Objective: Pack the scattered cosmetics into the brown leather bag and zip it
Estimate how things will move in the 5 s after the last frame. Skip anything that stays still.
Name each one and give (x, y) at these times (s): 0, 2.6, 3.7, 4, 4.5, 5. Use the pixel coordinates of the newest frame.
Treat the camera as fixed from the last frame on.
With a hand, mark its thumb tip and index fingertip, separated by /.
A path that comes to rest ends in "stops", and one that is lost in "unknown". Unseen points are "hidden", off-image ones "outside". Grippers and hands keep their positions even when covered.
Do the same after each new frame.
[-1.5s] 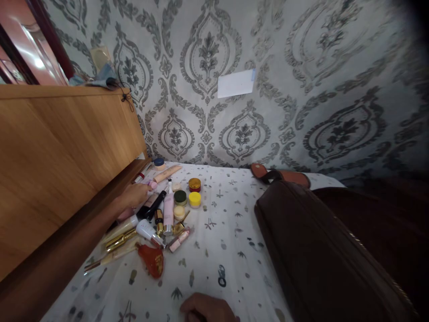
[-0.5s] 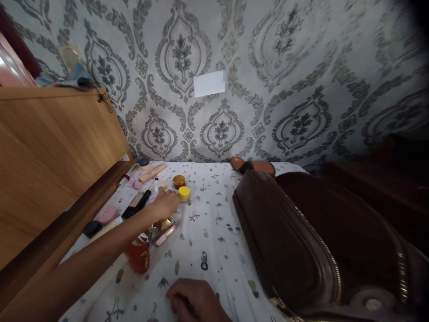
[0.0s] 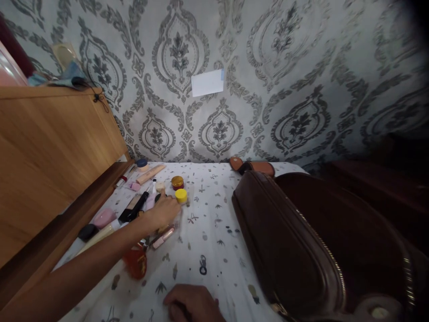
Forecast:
white bottle with silver cap: (131, 235) (131, 235) (131, 235) (131, 235) (131, 230) (178, 246)
left hand: (169, 210)/(171, 214) (129, 193)/(126, 191) (102, 239)/(111, 231) (114, 245)/(131, 232) (129, 239)/(135, 228) (174, 255)/(176, 243)
right hand: (174, 315)/(158, 308) outside outside outside outside/(164, 318) (199, 279)/(188, 252)

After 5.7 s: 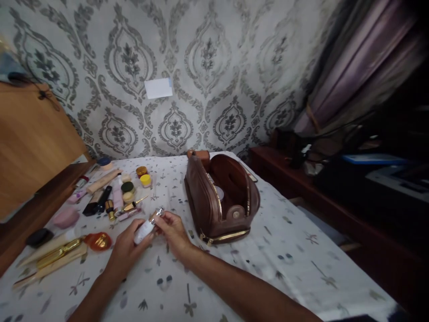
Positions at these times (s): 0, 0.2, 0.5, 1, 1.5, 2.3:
white bottle with silver cap: (147, 227) (150, 228) (151, 238) (156, 208) (160, 212) (157, 208)
left hand: (151, 233)/(149, 226) (153, 236)/(152, 225) (153, 245)/(152, 231) (163, 211)/(157, 205) (166, 223)/(162, 204) (158, 212)/(154, 209)
right hand: (154, 217)/(154, 221) (158, 216)/(157, 222) (162, 229)/(159, 232) (165, 195)/(164, 202) (165, 197)/(164, 205) (168, 195)/(166, 192)

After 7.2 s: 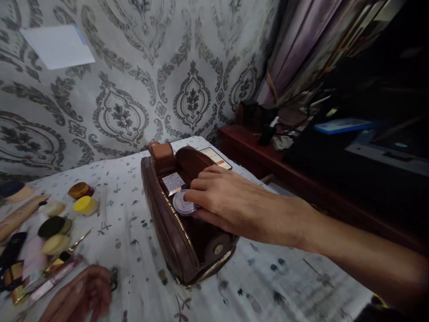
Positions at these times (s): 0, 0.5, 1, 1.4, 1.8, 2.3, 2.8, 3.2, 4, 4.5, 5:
small jar with yellow lid: (85, 206) (85, 206) (85, 206) (85, 206) (85, 206) (85, 206) (85, 206) (74, 208) (79, 284) outside (209, 215)
right hand: (194, 211)/(198, 212) outside outside outside outside outside outside outside (67, 310)/(78, 294) unknown

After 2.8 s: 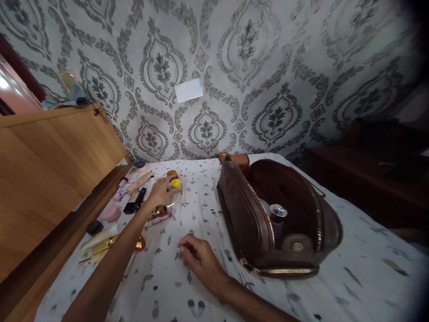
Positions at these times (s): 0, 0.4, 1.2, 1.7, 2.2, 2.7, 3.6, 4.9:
small jar with yellow lid: (176, 184) (173, 184) (186, 223) (202, 240) (318, 202) (266, 213) hidden hidden
left hand: (176, 190)/(174, 179) (176, 185)/(176, 179) (183, 223)/(189, 211) (194, 222)/(193, 205) (265, 245)/(287, 234) (252, 244)/(275, 236) (251, 246)/(273, 236) (248, 243)/(269, 239)
right hand: (180, 249)/(180, 253) (179, 248)/(180, 252) (194, 225)/(186, 227) (203, 265)/(196, 211) (328, 218)/(300, 179) (273, 222)/(262, 209) (261, 229)/(261, 230) (263, 227)/(261, 230)

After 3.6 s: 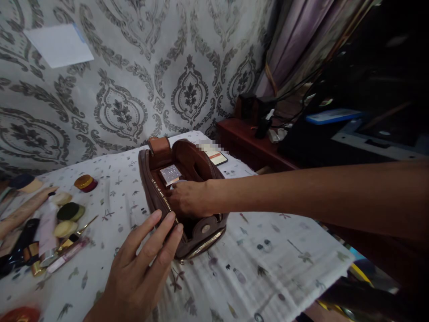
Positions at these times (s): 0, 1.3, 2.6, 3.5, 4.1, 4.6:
left hand: (163, 249)/(179, 229) (160, 247)/(179, 231) (162, 249)/(183, 227) (71, 215)/(77, 205) (89, 184)/(89, 181) (92, 183)/(86, 184)
right hand: (181, 214)/(183, 214) (182, 212)/(183, 214) (184, 178)/(188, 185) (68, 309)/(85, 314) (88, 312)/outside (93, 313)/outside

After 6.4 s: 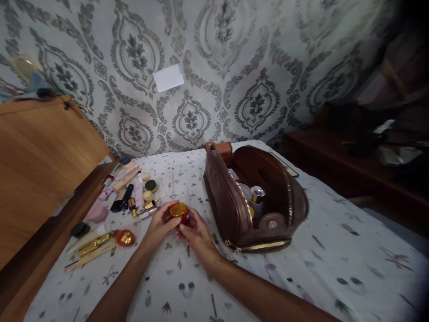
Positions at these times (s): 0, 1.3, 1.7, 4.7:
red jar with gold lid: (179, 213) (197, 204) (240, 145) hidden
right hand: (178, 224)/(183, 206) (186, 216)/(190, 195) (234, 154)/(242, 147) (243, 184)/(233, 177)

